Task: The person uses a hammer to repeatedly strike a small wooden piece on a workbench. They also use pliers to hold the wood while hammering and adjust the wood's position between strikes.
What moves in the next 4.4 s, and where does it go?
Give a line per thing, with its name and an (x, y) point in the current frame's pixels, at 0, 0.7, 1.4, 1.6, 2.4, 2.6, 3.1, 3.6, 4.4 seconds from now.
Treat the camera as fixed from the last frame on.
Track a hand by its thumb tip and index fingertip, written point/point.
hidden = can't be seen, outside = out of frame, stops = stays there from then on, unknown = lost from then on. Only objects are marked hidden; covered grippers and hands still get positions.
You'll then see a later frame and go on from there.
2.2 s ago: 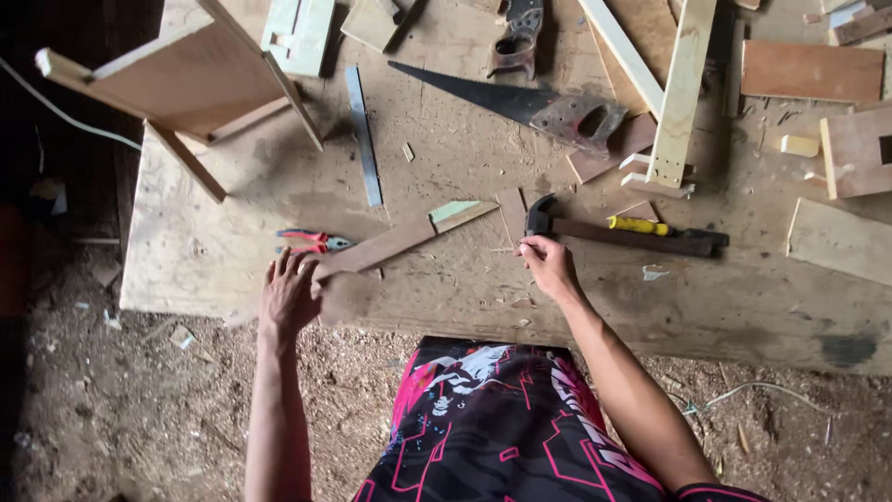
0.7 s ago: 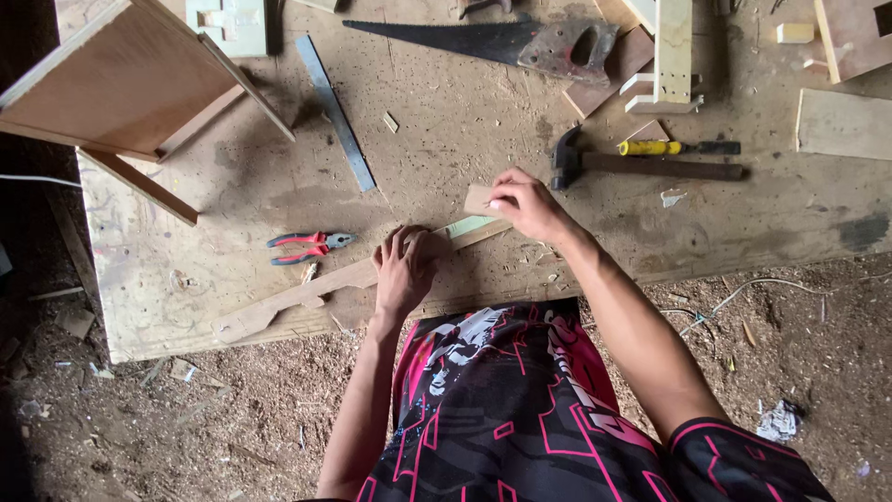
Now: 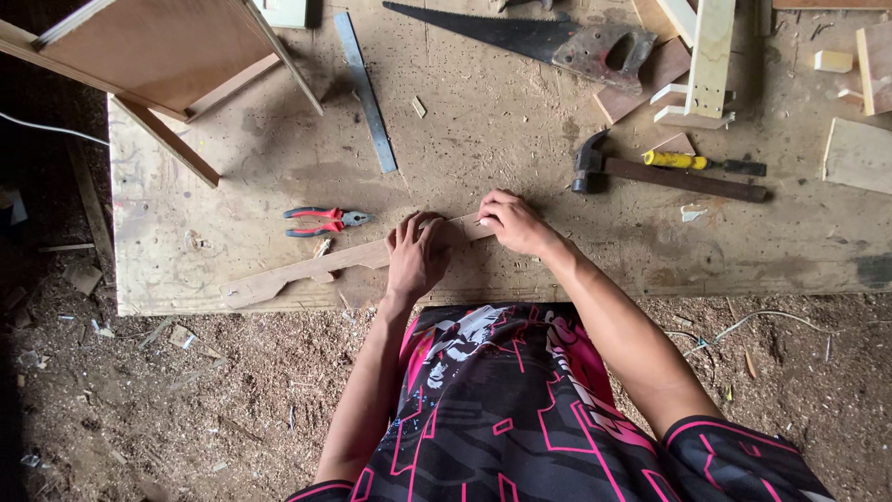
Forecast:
long notched wooden strip: (365, 255) (369, 254) (381, 258) (381, 258) (388, 256) (392, 253) stops
small flat plywood piece: (481, 226) (486, 223) (512, 220) (512, 220) (502, 226) (500, 230) (494, 223) stops
left hand: (450, 253)/(439, 217) (471, 247)/(466, 211) (476, 232)/(475, 220) (479, 231)/(482, 231) (446, 222)/(452, 229) (448, 220)/(450, 221) (447, 217)/(448, 217) (447, 216)/(449, 217) (468, 225)/(471, 216)
right hand: (482, 220)/(484, 222) (491, 212)/(493, 211) (492, 230)/(489, 221) (487, 239)/(485, 231) (497, 234)/(490, 223) (494, 240)/(495, 221) (495, 235)/(495, 218) (493, 236)/(496, 214) (504, 230)/(492, 217)

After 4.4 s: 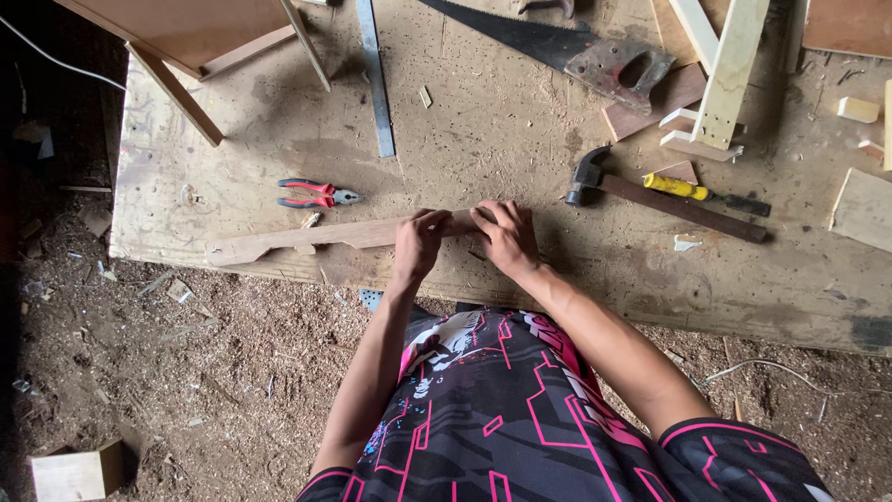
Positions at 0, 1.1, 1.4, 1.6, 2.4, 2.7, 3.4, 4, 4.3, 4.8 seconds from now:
small flat plywood piece: (470, 220) (494, 218) (494, 218) (494, 218) hidden hidden hidden hidden hidden hidden
claw hammer with wooden handle: (649, 197) (647, 198) (625, 223) (589, 240) (532, 253) (526, 256) (524, 258) (525, 265) (545, 256) (545, 260)
left hand: (444, 220)/(448, 212) (461, 215)/(453, 194) (464, 216)/(449, 186) (466, 217)/(445, 181) (457, 219)/(431, 170) (464, 222)/(431, 171) (445, 232)/(449, 214) (459, 237)/(448, 211) (474, 248)/(464, 207) (460, 244)/(461, 208)
right hand: (483, 232)/(472, 217) (609, 195)/(620, 173) (587, 212)/(601, 197) (547, 220)/(554, 202) (489, 232)/(492, 218) (485, 235)/(491, 221) (493, 240)/(498, 227) (496, 245)/(499, 236) (524, 242)/(530, 236) (525, 245)/(531, 239)

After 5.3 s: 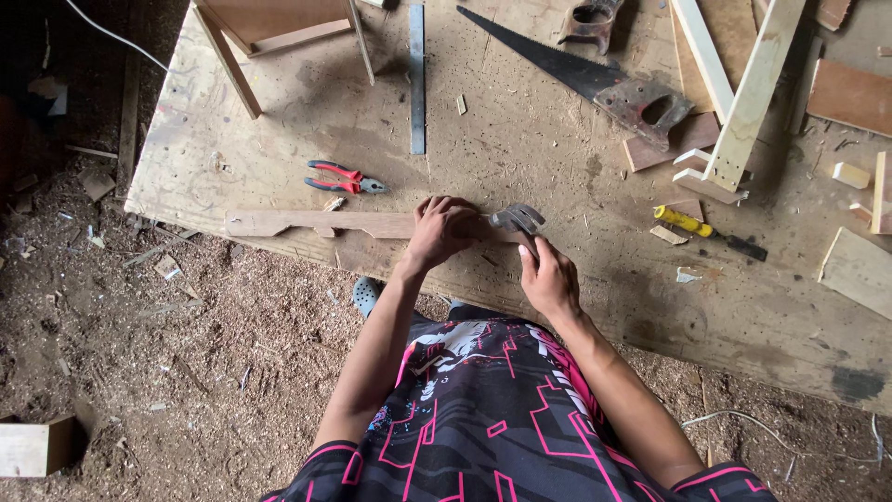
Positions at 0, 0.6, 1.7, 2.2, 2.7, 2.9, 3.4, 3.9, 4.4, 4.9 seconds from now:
claw hammer with wooden handle: (544, 266) (530, 253) (521, 246) (523, 254) (533, 292) (511, 295) (464, 284) (464, 292) (469, 286) (491, 283)
left hand: (471, 244)/(476, 211) (474, 239)/(473, 206) (475, 234)/(470, 202) (470, 236)/(469, 205) (465, 237)/(461, 200) (463, 237)/(462, 203) (463, 240)/(457, 209) (462, 244)/(458, 209) (462, 241)/(456, 205) (434, 238)/(440, 214)
right hand: (525, 247)/(529, 241) (513, 237)/(516, 229) (502, 232)/(513, 217) (503, 232)/(510, 233) (526, 265)/(524, 260) (509, 273)/(510, 276) (464, 263)/(475, 266) (467, 268)/(478, 271) (468, 265)/(480, 267) (488, 269)/(496, 270)

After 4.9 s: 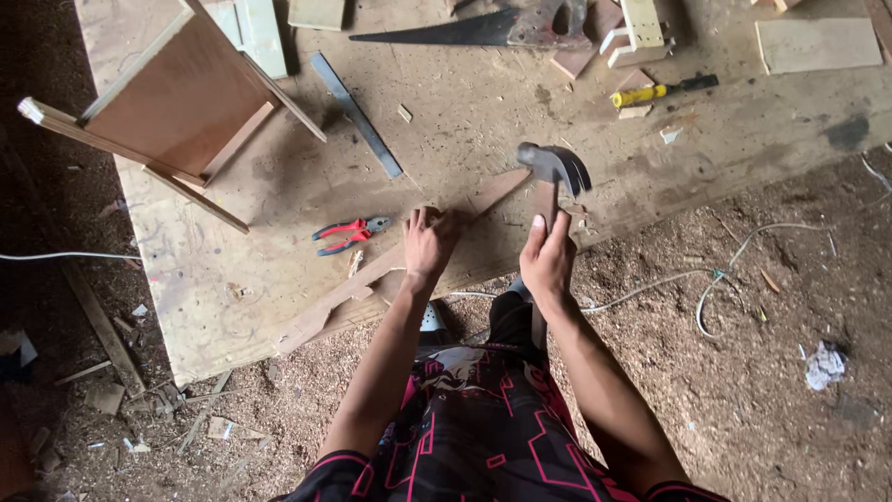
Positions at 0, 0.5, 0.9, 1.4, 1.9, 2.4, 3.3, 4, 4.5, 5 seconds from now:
long notched wooden strip: (399, 257) (394, 255) (398, 256) (398, 251) (403, 253) (405, 258) (414, 246) (420, 259) (436, 259) (438, 258)
small flat plywood piece: (502, 185) (495, 187) (499, 187) (505, 186) (506, 188) (506, 190) (525, 185) hidden hidden hidden
claw hammer with wooden handle: (545, 229) (530, 225) (515, 218) (542, 218) (536, 245) (565, 151) (557, 138) (543, 94) (562, 120) (573, 149)
left hand: (460, 229)/(452, 207) (463, 230)/(451, 210) (462, 231)/(451, 211) (463, 229)/(448, 203) (465, 230)/(442, 203) (466, 233)/(443, 207) (476, 221)/(465, 202) (488, 230)/(466, 213) (489, 217)/(466, 203) (488, 217)/(474, 197)
right hand: (537, 219)/(542, 216) (520, 217)/(526, 214) (505, 213)/(511, 209) (530, 208)/(536, 208) (525, 236)/(534, 237) (550, 137)/(557, 157) (515, 132)/(544, 137) (514, 90)/(540, 107) (541, 125)/(553, 125) (557, 154)/(561, 151)

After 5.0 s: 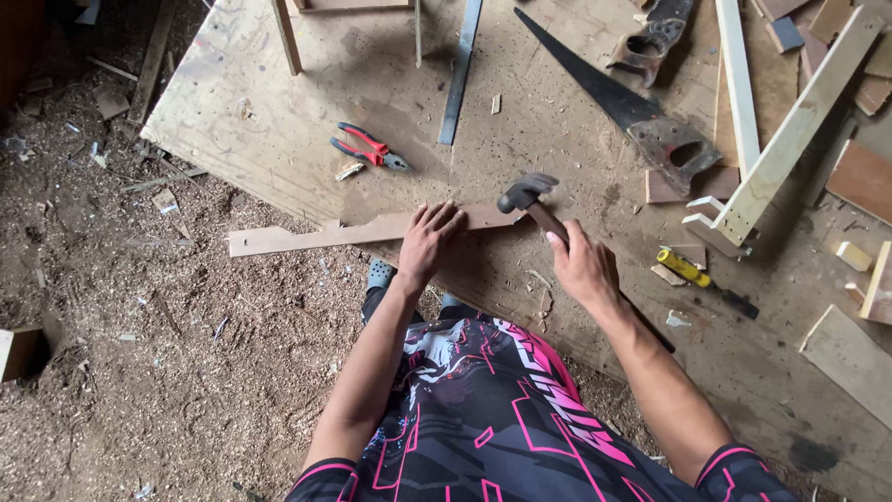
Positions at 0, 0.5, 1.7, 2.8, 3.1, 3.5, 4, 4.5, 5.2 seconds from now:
long notched wooden strip: (389, 227) (387, 229) (386, 226) (386, 229) (388, 233) (384, 229) (398, 243) (426, 233) (425, 232)
claw hammer with wooden handle: (569, 243) (558, 251) (536, 259) (541, 257) (541, 268) (544, 265) (536, 265) (579, 256) (563, 251)
left hand: (456, 233)/(459, 208) (460, 233)/(458, 206) (459, 233)/(457, 209) (459, 235)/(456, 212) (456, 231)/(459, 209) (452, 229)/(458, 205) (460, 227)/(466, 200) (462, 222)/(476, 195) (455, 221)/(472, 192)
right hand: (553, 235)/(560, 236) (547, 242)/(554, 241) (526, 254)/(534, 250) (528, 249)/(537, 245) (524, 252)/(535, 251) (533, 254)/(546, 253) (523, 250)/(532, 261) (578, 238)/(570, 251) (560, 238)/(557, 247)

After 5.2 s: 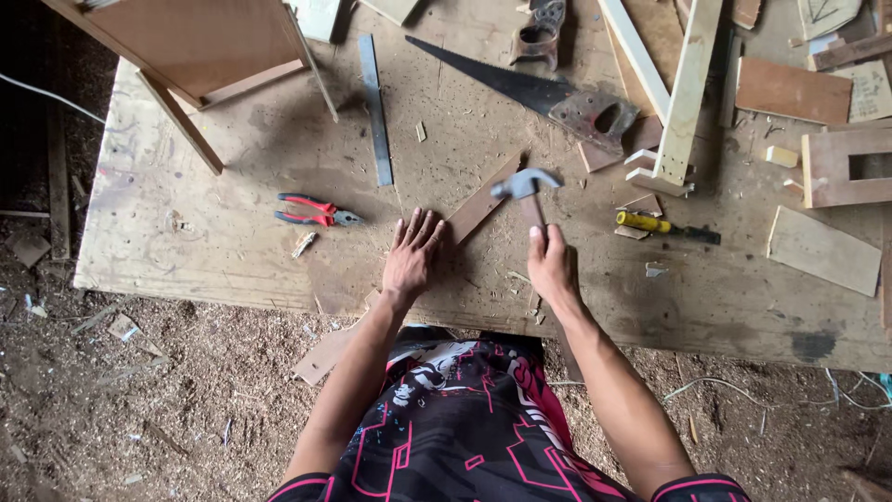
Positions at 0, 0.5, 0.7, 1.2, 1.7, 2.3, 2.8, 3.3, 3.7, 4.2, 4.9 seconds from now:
long notched wooden strip: (410, 268) (409, 266) (410, 265) (405, 263) (404, 260) (433, 252) (431, 237) (401, 257) (392, 266) stops
small flat plywood piece: hidden hidden hidden hidden hidden hidden hidden (503, 186) (494, 199) (493, 211) (491, 216)
claw hammer with wooden handle: (544, 243) (544, 242) (527, 254) (517, 253) (524, 247) (550, 291) (548, 294) (548, 294) (547, 291) (539, 254) (517, 247)
left hand: (434, 248)/(441, 216) (438, 244)/(441, 214) (440, 243)/(441, 215) (441, 243)/(440, 213) (445, 250)/(432, 219) (451, 259)/(419, 220) (438, 224)/(430, 215) (445, 240)/(438, 207) (433, 254)/(424, 219) (437, 258)/(427, 222) (439, 258)/(427, 223)
right hand: (537, 232)/(537, 240) (532, 238)/(535, 240) (516, 242)/(523, 241) (506, 247)/(517, 241) (508, 241)/(520, 242) (540, 271)/(538, 280) (536, 274)/(546, 271) (537, 273)/(537, 279) (538, 273)/(547, 270) (521, 244)/(533, 235) (507, 242)/(514, 236)

